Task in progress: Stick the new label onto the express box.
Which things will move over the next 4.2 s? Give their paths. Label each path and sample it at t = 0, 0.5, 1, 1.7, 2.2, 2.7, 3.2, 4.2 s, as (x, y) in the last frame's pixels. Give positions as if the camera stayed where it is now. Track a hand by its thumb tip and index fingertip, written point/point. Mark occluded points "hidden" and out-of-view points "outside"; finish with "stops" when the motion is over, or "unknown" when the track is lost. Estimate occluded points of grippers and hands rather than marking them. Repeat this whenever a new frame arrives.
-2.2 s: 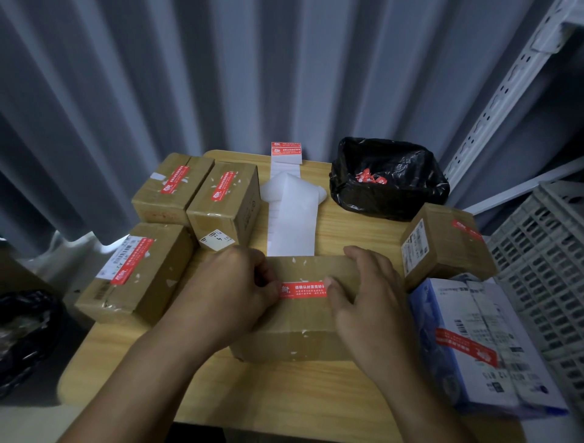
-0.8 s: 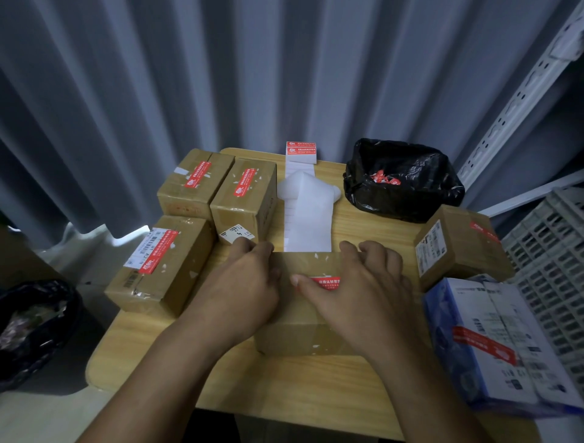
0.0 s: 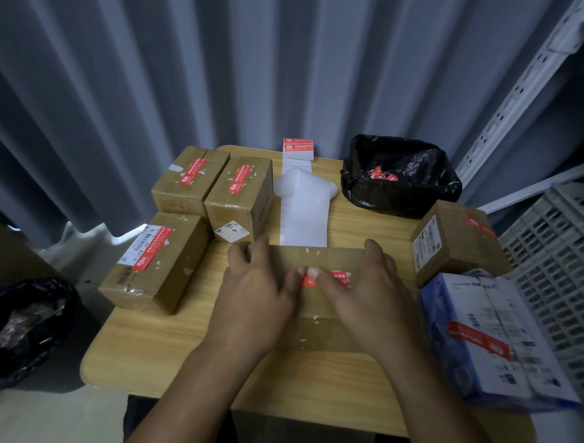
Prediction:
long brown cardboard box: (319, 297) (318, 298) (318, 299) (313, 307) (259, 314) (217, 299) (199, 290) (194, 281)
left hand: (300, 261)/(267, 228) (282, 258)/(274, 230) (297, 262)/(272, 234) (282, 325)/(268, 238) (210, 371)/(214, 249) (215, 356)/(184, 259) (185, 345)/(150, 241) (154, 323)/(152, 234)
right hand: (315, 263)/(368, 230) (343, 260)/(369, 229) (344, 262)/(363, 252) (352, 270)/(366, 266) (284, 246)/(308, 238) (241, 259)/(255, 239) (204, 271)/(225, 252) (223, 244)/(251, 231)

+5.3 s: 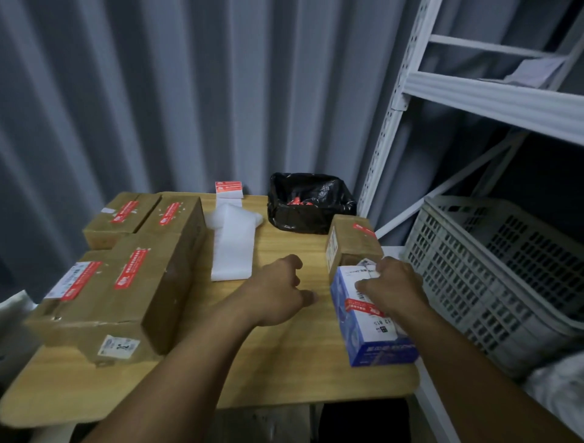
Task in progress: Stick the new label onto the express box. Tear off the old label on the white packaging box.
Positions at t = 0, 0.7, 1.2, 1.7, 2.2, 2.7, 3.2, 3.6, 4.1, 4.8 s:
blue and white packaging box: (370, 315) (309, 315) (286, 298) (273, 284) (262, 288) (259, 288) stops
red label sticker: (364, 308) (294, 301) (272, 284) (272, 278) (259, 297) (256, 294) stops
left hand: (320, 294)/(303, 260) (286, 305)/(269, 292) (270, 302)/(265, 292) (258, 304)/(249, 259) (235, 297)/(248, 251) (233, 295)/(245, 250) stops
right hand: (357, 284)/(370, 273) (311, 287)/(331, 275) (292, 279)/(317, 262) (298, 264)/(311, 242) (277, 288)/(264, 281) (263, 283)/(256, 278) (259, 276)/(252, 272) (259, 269)/(258, 273) (260, 268)/(261, 272) (264, 271)/(264, 274)

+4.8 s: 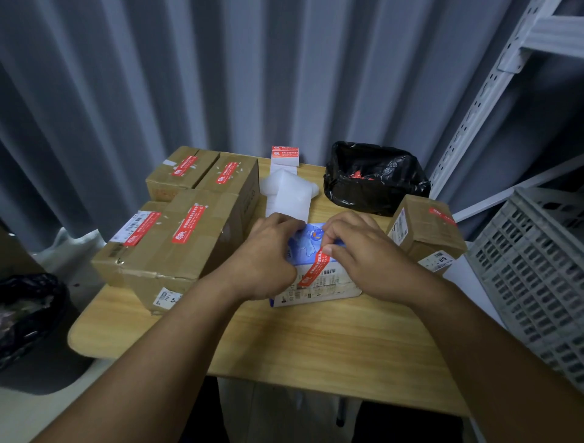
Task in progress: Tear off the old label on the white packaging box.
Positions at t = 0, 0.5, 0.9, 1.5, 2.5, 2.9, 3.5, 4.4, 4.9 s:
blue and white packaging box: (315, 265) (315, 265) (316, 266) (327, 281) (330, 288) (330, 289) (330, 293) (333, 296) (333, 297)
red label sticker: (314, 269) (315, 269) (317, 268) (322, 255) (319, 255) stops
left hand: (286, 266)/(304, 220) (285, 267)/(304, 219) (286, 266)/(304, 219) (291, 267)/(308, 237) (290, 265)/(311, 250) (288, 268)/(308, 254) (288, 263)/(302, 245) (306, 287)/(306, 257) (305, 286)/(306, 260)
right hand: (324, 247)/(325, 251) (324, 245)/(329, 252) (325, 243)/(330, 250) (333, 224)/(335, 233) (327, 222)/(331, 233) (325, 222)/(329, 232) (316, 240)/(324, 238) (323, 228)/(324, 235) (320, 226)/(324, 234)

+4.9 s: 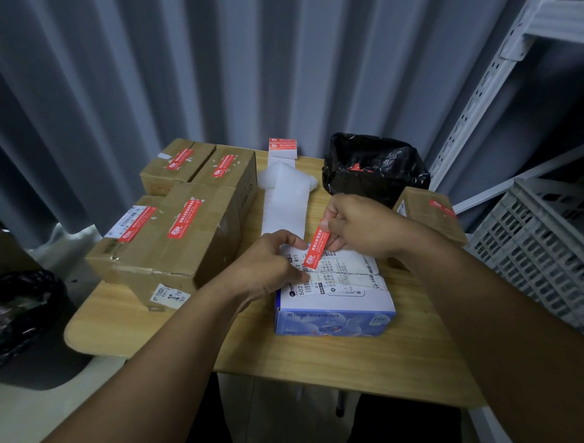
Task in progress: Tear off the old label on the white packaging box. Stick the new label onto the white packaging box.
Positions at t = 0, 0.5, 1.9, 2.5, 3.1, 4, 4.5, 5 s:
red label sticker: (317, 248) (316, 247) (319, 239) (328, 213) (341, 228) (332, 238) (329, 244) (336, 270)
left hand: (304, 281)/(305, 254) (303, 282)/(305, 255) (302, 281)/(306, 258) (302, 225)/(302, 232) (320, 228)/(319, 234) (306, 237)/(307, 242) (302, 241)/(305, 246) (318, 260)/(306, 249)
right hand: (319, 219)/(323, 228) (319, 219)/(325, 231) (325, 216)/(328, 222) (341, 204)/(345, 204) (356, 220)/(373, 199) (372, 222)/(367, 233) (350, 240)/(358, 248) (354, 263)/(361, 274)

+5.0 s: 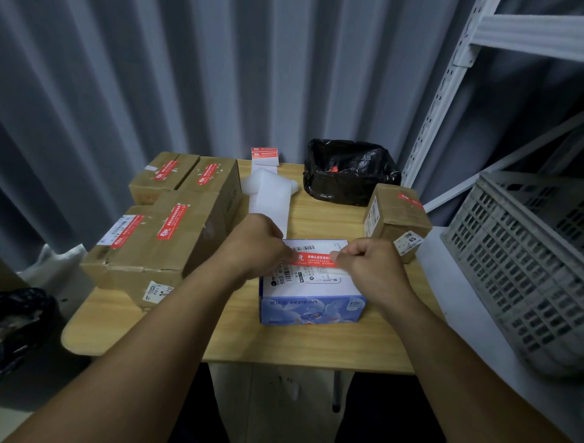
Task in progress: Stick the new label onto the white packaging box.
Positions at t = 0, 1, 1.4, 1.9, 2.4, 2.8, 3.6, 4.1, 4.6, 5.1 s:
left hand: (297, 251)/(285, 242) (291, 258)/(280, 259) (290, 255)/(282, 257) (291, 258)/(282, 256) (291, 259)/(283, 261) (291, 257)/(286, 257) (291, 257)/(285, 260) (285, 256)/(282, 260) (285, 257)/(277, 246) (271, 264)/(278, 246)
right hand: (330, 253)/(337, 262) (327, 253)/(334, 264) (328, 256)/(335, 266) (345, 250)/(361, 247) (336, 250)/(346, 252) (317, 251)/(350, 242) (305, 255)/(345, 241) (295, 258)/(344, 242) (317, 250)/(346, 250) (286, 248)/(334, 232)

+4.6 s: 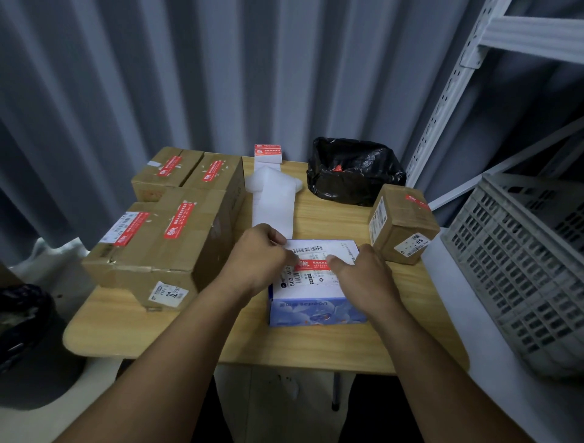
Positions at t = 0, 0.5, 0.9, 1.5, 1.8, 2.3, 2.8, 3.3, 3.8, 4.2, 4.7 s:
blue and white packaging box: (318, 282) (316, 282) (316, 283) (320, 282) (321, 282) (320, 281) (326, 262) (322, 262) (322, 269) (323, 273) (324, 276)
red label sticker: (313, 265) (314, 263) (315, 263) (318, 265) (315, 264) (321, 263) (326, 288) hidden hidden hidden hidden
left hand: (294, 257)/(287, 246) (280, 265)/(287, 247) (275, 266)/(286, 247) (293, 255)/(293, 249) (296, 257)/(301, 265) (296, 252)/(282, 253) (281, 215)/(285, 233) (278, 251)/(276, 233) (283, 265)/(287, 236) (300, 271)/(290, 231) (302, 294)/(287, 229)
right hand: (326, 251)/(354, 251) (295, 249)/(343, 232) (291, 253)/(338, 236) (332, 252)/(352, 244) (319, 249)/(352, 242) (351, 247)/(353, 268) (371, 212)/(375, 239) (366, 244)/(369, 244) (358, 247)/(366, 230) (347, 242)/(358, 238) (336, 262)/(331, 250)

